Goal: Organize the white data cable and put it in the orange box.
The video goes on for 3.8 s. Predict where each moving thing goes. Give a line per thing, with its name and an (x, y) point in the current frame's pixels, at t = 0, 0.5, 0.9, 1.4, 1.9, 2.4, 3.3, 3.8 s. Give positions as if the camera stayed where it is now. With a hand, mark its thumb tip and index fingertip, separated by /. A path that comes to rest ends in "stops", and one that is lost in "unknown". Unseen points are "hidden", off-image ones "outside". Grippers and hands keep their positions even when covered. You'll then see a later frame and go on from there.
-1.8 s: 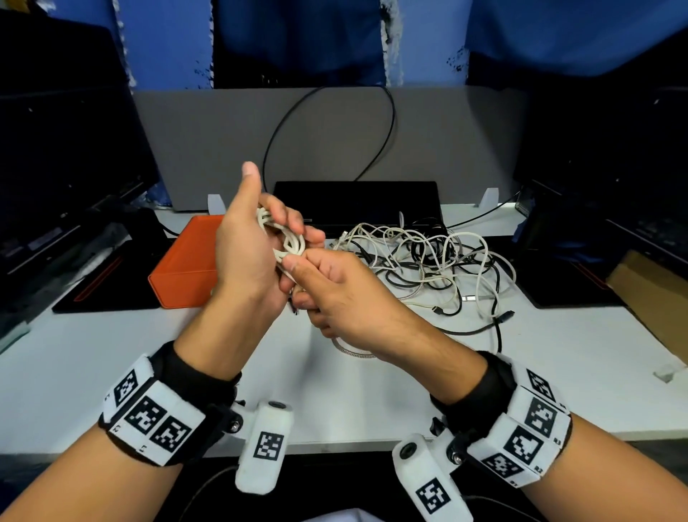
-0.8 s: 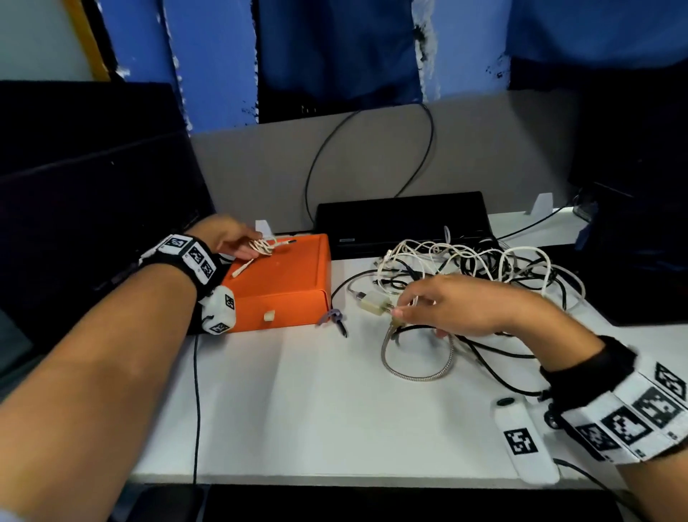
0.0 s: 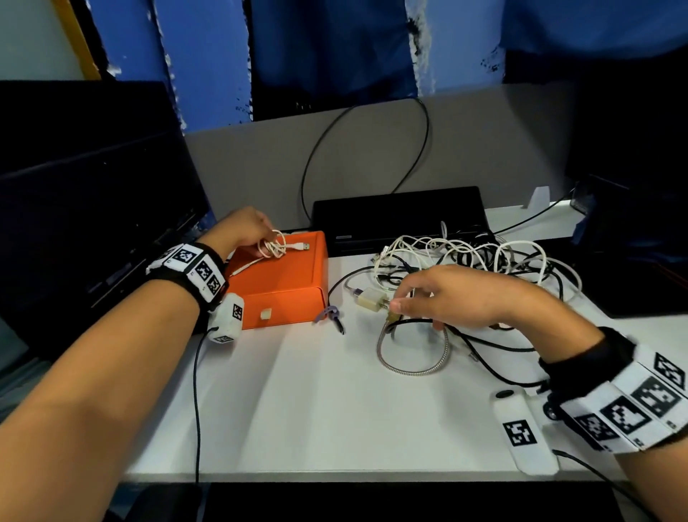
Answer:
white data cable: (273, 246) (375, 280) (376, 247) (387, 231) (385, 236) (405, 221) (391, 259) (395, 260)
left hand: (275, 241)/(274, 239) (370, 265)/(380, 255) (367, 241)/(376, 219) (393, 238)/(388, 243) (387, 238)/(391, 241) (375, 265)/(377, 270) (335, 236)/(341, 245) (355, 239)/(356, 257)
right hand: (385, 303)/(394, 311) (379, 254)/(368, 234) (388, 252)/(376, 240) (392, 243)/(385, 236) (399, 245)/(394, 245) (414, 224)/(411, 227) (402, 252)/(401, 258) (415, 251)/(402, 260)

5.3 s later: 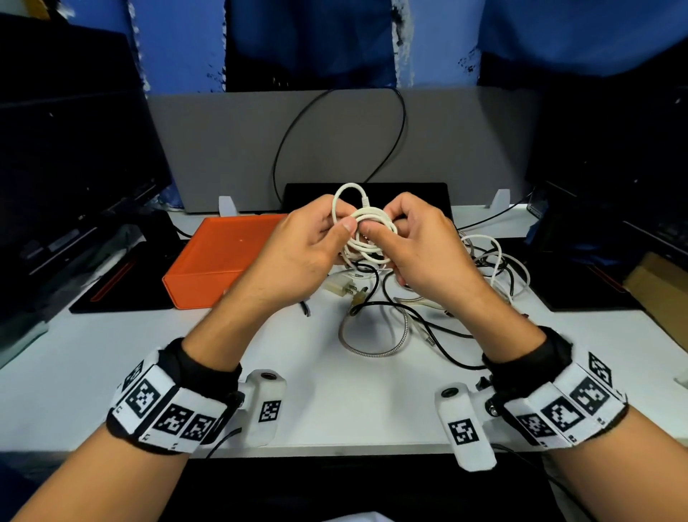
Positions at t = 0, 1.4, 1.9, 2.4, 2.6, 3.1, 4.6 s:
white data cable: (367, 231) (368, 232) (358, 218) (359, 222) (363, 223) (321, 188) (370, 221)
left hand: (352, 219)/(360, 223) (361, 216)/(360, 243) (343, 195)/(344, 223) (348, 206)/(357, 230) (350, 210)/(370, 234) (305, 168)/(322, 191) (365, 218)/(363, 249)
right hand: (362, 223)/(380, 233) (360, 226)/(369, 237) (367, 209)/(361, 225) (379, 199)/(375, 222) (379, 197)/(376, 224) (341, 254)/(342, 276) (380, 192)/(393, 221)

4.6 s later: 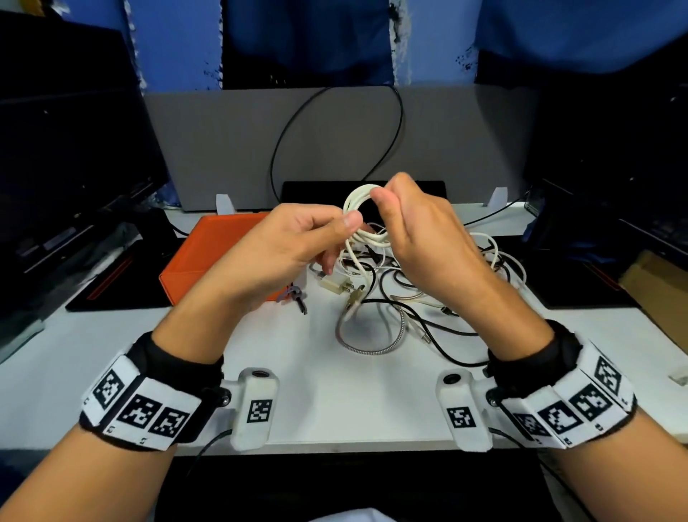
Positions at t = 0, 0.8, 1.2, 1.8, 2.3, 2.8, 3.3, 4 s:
white data cable: (365, 219) (324, 180) (335, 187) (358, 237) (366, 222) (366, 234) (358, 216) (367, 226)
left hand: (361, 215)/(358, 247) (306, 167)/(324, 186) (318, 172)/(334, 192) (347, 227)/(348, 250) (354, 215)/(363, 233) (352, 226)/(350, 220) (348, 208)/(355, 213) (343, 212)/(349, 226)
right hand: (375, 190)/(389, 219) (339, 266)/(329, 278) (332, 261)/(327, 259) (375, 194)/(368, 182) (364, 206)/(350, 192) (359, 218)/(343, 209) (371, 188)/(374, 224) (361, 204)/(375, 231)

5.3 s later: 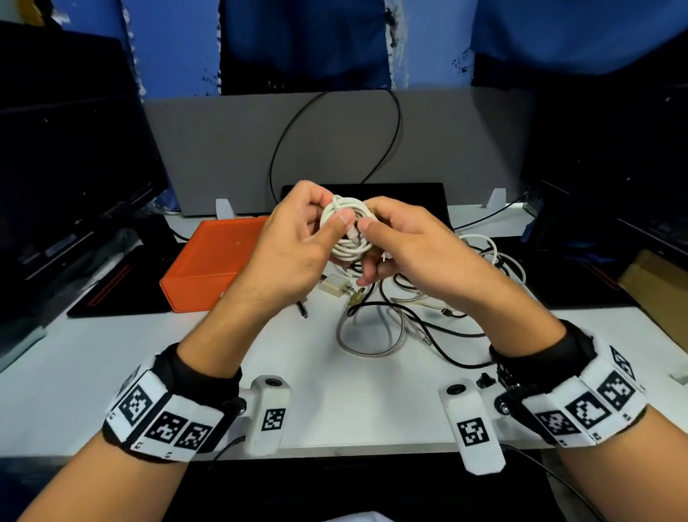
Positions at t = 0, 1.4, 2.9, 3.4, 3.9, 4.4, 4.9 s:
white data cable: (347, 228) (342, 240) (355, 223) (349, 230) (359, 218) (359, 224) (359, 211)
left hand: (350, 212)/(340, 214) (351, 240)/(337, 224) (354, 203)/(361, 220) (340, 204)/(339, 230) (345, 199)/(345, 203) (351, 204)/(350, 214) (334, 202)/(357, 201)
right hand: (357, 220)/(342, 233) (351, 248)/(340, 229) (365, 208)/(349, 192) (373, 212)/(361, 193) (358, 208)/(351, 204) (354, 219)/(358, 205) (363, 211)/(355, 191)

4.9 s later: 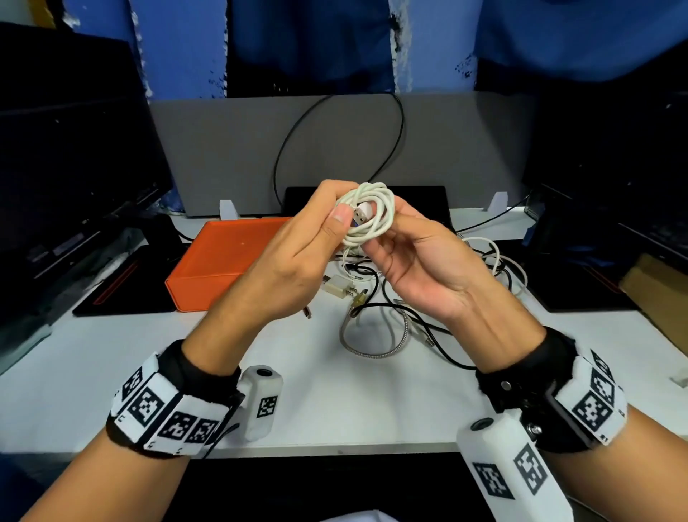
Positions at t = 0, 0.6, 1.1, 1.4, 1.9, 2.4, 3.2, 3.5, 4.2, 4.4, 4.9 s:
white data cable: (367, 213) (360, 218) (364, 225) (359, 226) (353, 228) (358, 239) (360, 241) (349, 238) (356, 244) (353, 245) (365, 261)
left hand: (342, 204)/(365, 203) (345, 209)/(349, 205) (354, 211)/(358, 203) (353, 211)/(356, 203) (353, 212)/(367, 209) (385, 278)/(372, 218) (361, 267)/(368, 233) (354, 262)/(363, 231) (371, 268)/(372, 204) (368, 264)/(373, 217) (382, 282)/(393, 225)
right hand: (370, 213)/(362, 194) (393, 176)/(351, 205) (363, 238)/(355, 228) (366, 238)/(351, 232) (353, 239)/(348, 237) (368, 248)/(351, 254) (363, 259)/(344, 261) (368, 251)/(347, 261) (365, 239)/(382, 266) (369, 244)/(392, 267) (373, 257)/(385, 279)

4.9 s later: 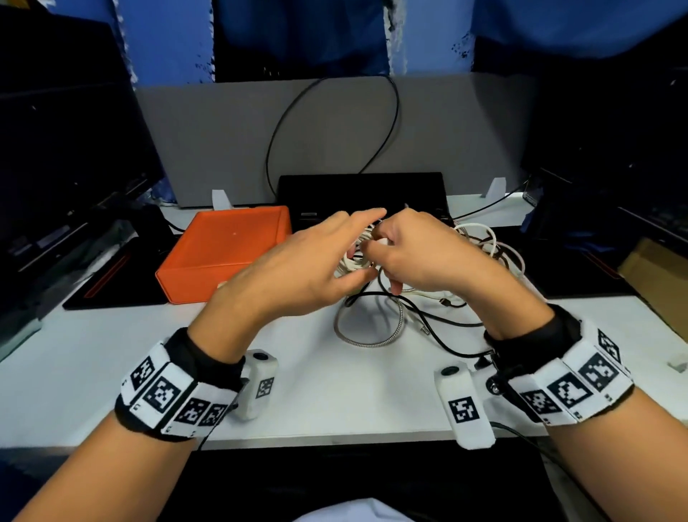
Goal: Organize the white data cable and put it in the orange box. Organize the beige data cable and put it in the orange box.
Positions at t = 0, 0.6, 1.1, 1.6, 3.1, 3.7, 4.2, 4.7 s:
white data cable: (358, 249) (359, 225) (360, 234) (340, 230) (212, 219) stops
tangled beige data cable: (476, 239) (476, 239) (476, 239) (476, 239) (476, 239) (409, 220) (404, 232) (407, 223)
left hand: (375, 270)/(385, 211) (333, 225)/(352, 216) (325, 231)/(342, 236) (334, 225)/(342, 209) (260, 191)/(259, 187) (340, 268)/(348, 268) (339, 254)/(340, 257) (374, 232)/(378, 237)
right hand: (365, 245)/(378, 267) (368, 224)/(388, 252) (372, 228)/(377, 249) (351, 222)/(353, 240) (392, 290)/(381, 260) (404, 271)/(402, 264) (411, 226)/(395, 224) (393, 273)/(402, 278)

